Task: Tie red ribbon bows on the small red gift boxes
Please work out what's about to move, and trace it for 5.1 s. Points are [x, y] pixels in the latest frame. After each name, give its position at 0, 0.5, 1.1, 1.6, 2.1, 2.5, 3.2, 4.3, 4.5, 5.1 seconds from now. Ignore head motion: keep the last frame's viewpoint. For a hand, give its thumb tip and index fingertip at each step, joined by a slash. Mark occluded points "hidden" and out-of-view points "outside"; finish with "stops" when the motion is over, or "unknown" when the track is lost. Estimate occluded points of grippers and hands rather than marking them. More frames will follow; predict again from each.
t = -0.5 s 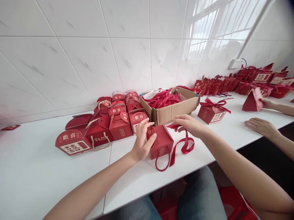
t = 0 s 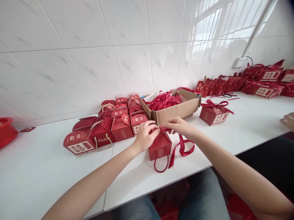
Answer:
red satin ribbon: [184, 145] [176, 146] [166, 127] [168, 144] [166, 143] [166, 143] [165, 144] [147, 133] [147, 133] [150, 132]
left hand: [159, 129]/[161, 130] [153, 117]/[155, 122] [155, 140]/[145, 141] [144, 138]/[140, 136] [145, 138]/[140, 134] [144, 138]/[140, 131] [142, 135]/[143, 132] [101, 116]/[103, 119] [98, 113]/[101, 115] [106, 116]/[105, 121]
right hand: [165, 126]/[169, 130] [156, 117]/[155, 125] [181, 82]/[179, 96] [149, 131]/[156, 139] [145, 131]/[153, 134] [143, 130]/[152, 135] [142, 131]/[150, 137] [179, 137]/[174, 136] [178, 137]/[173, 134] [171, 130]/[165, 127]

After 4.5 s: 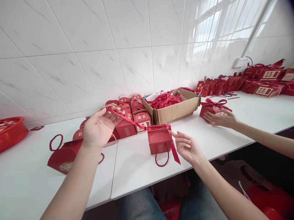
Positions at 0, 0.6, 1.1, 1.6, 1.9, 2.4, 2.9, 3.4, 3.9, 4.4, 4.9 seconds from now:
red satin ribbon: [149, 128] [152, 128] [156, 128] [156, 127] [156, 128] [157, 128] [157, 128] [157, 128] [157, 128] stops
left hand: [106, 110]/[109, 112] [112, 113]/[112, 117] [139, 130]/[137, 124] [143, 129]/[138, 136] [143, 129]/[135, 134] [134, 135]/[137, 138] [111, 134]/[114, 136] [100, 133]/[100, 135] [103, 105]/[97, 112] [135, 87]/[135, 82] [139, 85]/[136, 82]
right hand: [178, 133]/[174, 130] [172, 126]/[165, 124] [170, 125]/[168, 127] [165, 123]/[173, 128] [167, 129]/[169, 129] [184, 137]/[182, 136] [202, 131]/[200, 131] [210, 117]/[208, 119] [203, 95]/[204, 98] [169, 83]/[175, 82] [168, 80]/[172, 84]

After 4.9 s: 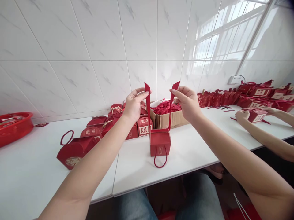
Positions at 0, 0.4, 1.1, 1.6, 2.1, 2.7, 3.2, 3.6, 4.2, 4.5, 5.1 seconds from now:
red satin ribbon: [159, 130] [160, 130] [160, 130] [159, 131] [160, 130] [163, 107] [162, 107] [162, 107] [161, 106] [161, 105] [160, 111]
left hand: [149, 93]/[146, 90] [148, 93]/[146, 92] [149, 94]/[147, 89] [146, 88]/[143, 88] [149, 87]/[146, 88] [164, 90]/[160, 90] [166, 96]/[159, 93] [168, 93]/[158, 96] [162, 96]/[159, 95] [162, 92]/[159, 91] [157, 96]/[158, 112]
right hand: [172, 90]/[175, 94] [172, 91]/[176, 94] [172, 93]/[176, 87] [173, 91]/[174, 92] [173, 91]/[173, 92] [160, 93]/[162, 95] [161, 99]/[161, 99] [160, 100]/[160, 99] [162, 99]/[161, 101] [162, 98]/[160, 100] [166, 106]/[160, 110]

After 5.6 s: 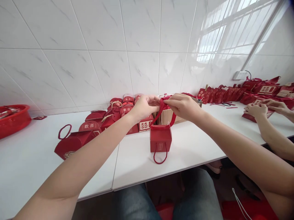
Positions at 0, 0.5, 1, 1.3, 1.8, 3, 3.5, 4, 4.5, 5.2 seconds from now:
red satin ribbon: [162, 106] [162, 105] [163, 103] [162, 111] [160, 123] [161, 121] [159, 125] [159, 127] [159, 131] [160, 128]
left hand: [165, 109]/[164, 105] [162, 103]/[164, 102] [158, 101]/[158, 100] [147, 109]/[146, 107] [135, 115]/[133, 113] [136, 107]/[134, 105] [130, 126]/[128, 125] [129, 134]/[128, 133] [123, 134]/[122, 133] [151, 91]/[148, 86]
right hand: [170, 102]/[163, 106] [168, 103]/[160, 104] [175, 99]/[170, 100] [181, 108]/[178, 110] [191, 121]/[189, 122] [189, 123]/[188, 126] [189, 132]/[187, 136] [195, 136]/[196, 138] [204, 135]/[204, 139] [179, 80]/[175, 80]

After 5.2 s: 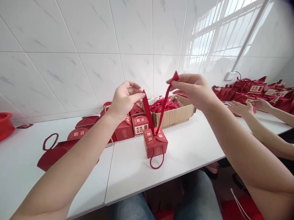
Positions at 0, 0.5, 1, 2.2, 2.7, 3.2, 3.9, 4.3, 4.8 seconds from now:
red satin ribbon: [155, 134] [156, 134] [156, 135] [155, 133] [156, 132] [155, 135] [154, 135] [153, 134] [153, 127]
left hand: [144, 96]/[140, 90] [138, 119]/[143, 116] [150, 132]/[153, 134] [146, 134]/[145, 136] [146, 136]/[147, 138] [143, 137]/[144, 135] [111, 126]/[112, 125] [137, 100]/[138, 98] [152, 93]/[148, 84]
right hand: [172, 83]/[168, 84] [179, 103]/[180, 103] [154, 147]/[150, 135] [157, 139]/[156, 131] [166, 136]/[168, 139] [168, 142]/[169, 144] [196, 125]/[195, 128] [175, 96]/[172, 87] [154, 90]/[159, 81]

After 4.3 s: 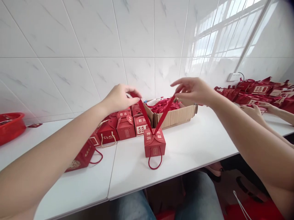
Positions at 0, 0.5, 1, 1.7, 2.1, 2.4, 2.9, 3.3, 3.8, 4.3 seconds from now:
red satin ribbon: [154, 133] [154, 127] [155, 133] [156, 136] [156, 135] stops
left hand: [139, 100]/[140, 99] [153, 94]/[149, 86] [141, 128]/[144, 126] [152, 137]/[149, 139] [150, 136]/[148, 139] [150, 137]/[148, 139] [150, 137]/[148, 140] [150, 136]/[144, 137] [128, 134]/[122, 136] [130, 107]/[130, 101]
right hand: [174, 97]/[172, 89] [155, 92]/[159, 83] [173, 114]/[171, 109] [154, 144]/[150, 134] [154, 144]/[150, 133] [155, 143]/[151, 133] [160, 135]/[165, 136] [165, 136]/[170, 140] [189, 129]/[191, 133] [181, 101]/[180, 90]

